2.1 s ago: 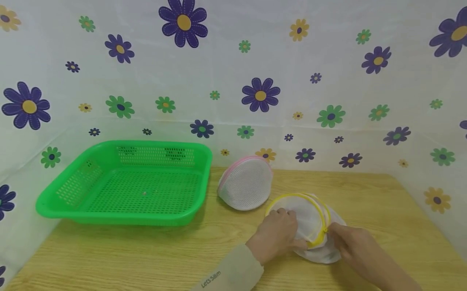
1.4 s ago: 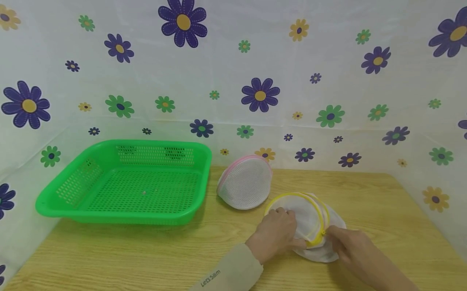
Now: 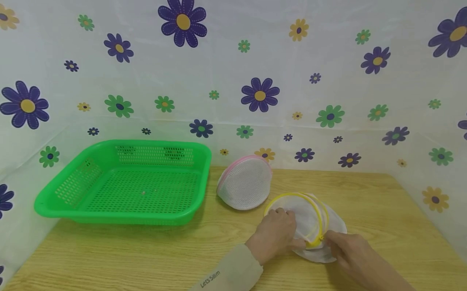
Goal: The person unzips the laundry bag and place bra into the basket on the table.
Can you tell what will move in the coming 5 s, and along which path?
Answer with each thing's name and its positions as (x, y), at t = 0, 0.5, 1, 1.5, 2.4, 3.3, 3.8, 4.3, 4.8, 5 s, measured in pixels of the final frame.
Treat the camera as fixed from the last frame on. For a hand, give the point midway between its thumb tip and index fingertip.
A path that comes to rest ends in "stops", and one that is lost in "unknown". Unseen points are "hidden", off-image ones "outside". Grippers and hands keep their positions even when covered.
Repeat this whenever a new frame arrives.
white mesh laundry bag with yellow zipper: (309, 226) (308, 228) (306, 236) (305, 230) stops
left hand: (283, 229) (282, 229) (278, 248) (286, 237) (283, 231) stops

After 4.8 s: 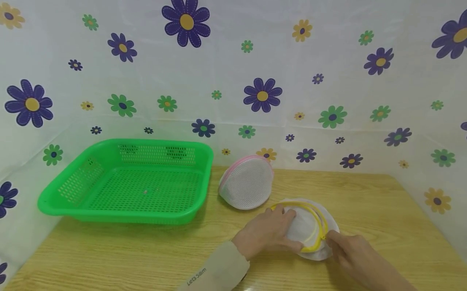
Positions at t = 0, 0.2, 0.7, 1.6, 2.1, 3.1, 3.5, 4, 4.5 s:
white mesh laundry bag with yellow zipper: (308, 228) (308, 228) (308, 228) (308, 229) (308, 228) (306, 216) stops
right hand: (317, 241) (316, 242) (316, 243) (314, 245) (311, 251) (324, 221) (324, 221) (324, 226) (323, 231)

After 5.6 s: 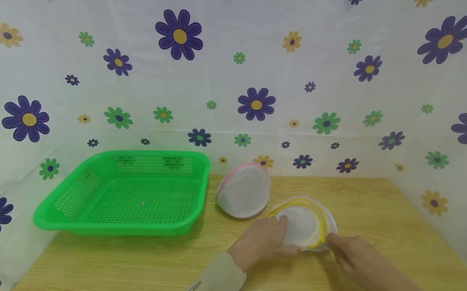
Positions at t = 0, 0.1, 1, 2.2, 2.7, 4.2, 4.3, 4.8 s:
right hand: (319, 244) (318, 244) (316, 251) (311, 255) (311, 256) (317, 245) (317, 242) (310, 243)

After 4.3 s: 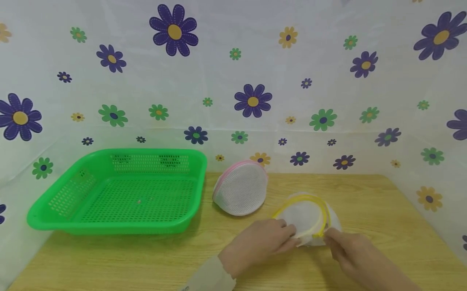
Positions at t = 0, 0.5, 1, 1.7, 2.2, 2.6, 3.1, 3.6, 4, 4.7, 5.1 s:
white mesh laundry bag with yellow zipper: (309, 218) (309, 219) (311, 219) (303, 225) (306, 224) (307, 224) (309, 222) (317, 222) (317, 222) (323, 215) (327, 219)
left hand: (280, 234) (280, 232) (277, 236) (279, 251) (277, 245) (280, 235) (276, 232) (279, 227) (272, 205) (279, 215) (279, 241)
right hand: (313, 238) (307, 240) (304, 242) (309, 218) (305, 238) (303, 240) (307, 233) (317, 228) (316, 232) (331, 224) (338, 223)

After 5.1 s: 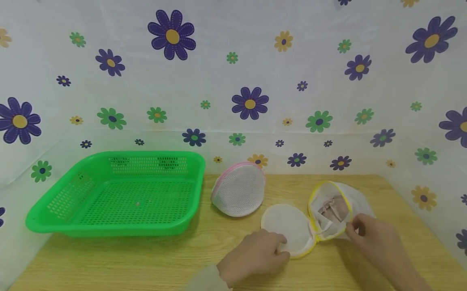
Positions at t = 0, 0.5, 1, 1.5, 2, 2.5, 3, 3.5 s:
white mesh laundry bag with yellow zipper: (323, 218) (320, 222) (321, 225) (320, 226) (320, 225) (325, 223) (328, 222) (333, 221)
beige satin bra: (333, 209) (328, 209) (331, 213) (333, 211) (346, 213) (351, 205) (354, 198) (366, 192)
right hand: (334, 223) (312, 207) (326, 212) (323, 212) (337, 206) (346, 202) (354, 197) (370, 191)

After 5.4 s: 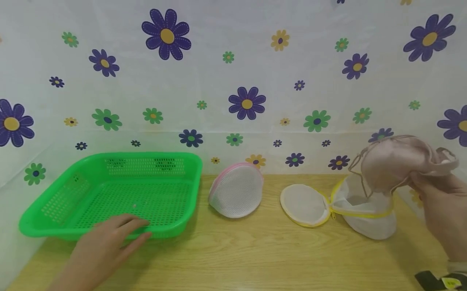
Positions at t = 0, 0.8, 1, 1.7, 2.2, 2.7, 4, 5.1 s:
beige satin bra: (396, 162) (379, 153) (360, 153) (311, 150) (276, 152) (252, 151) (187, 155) (165, 202)
right hand: (393, 166) (378, 156) (364, 156) (314, 152) (282, 158) (261, 159) (199, 157) (179, 190)

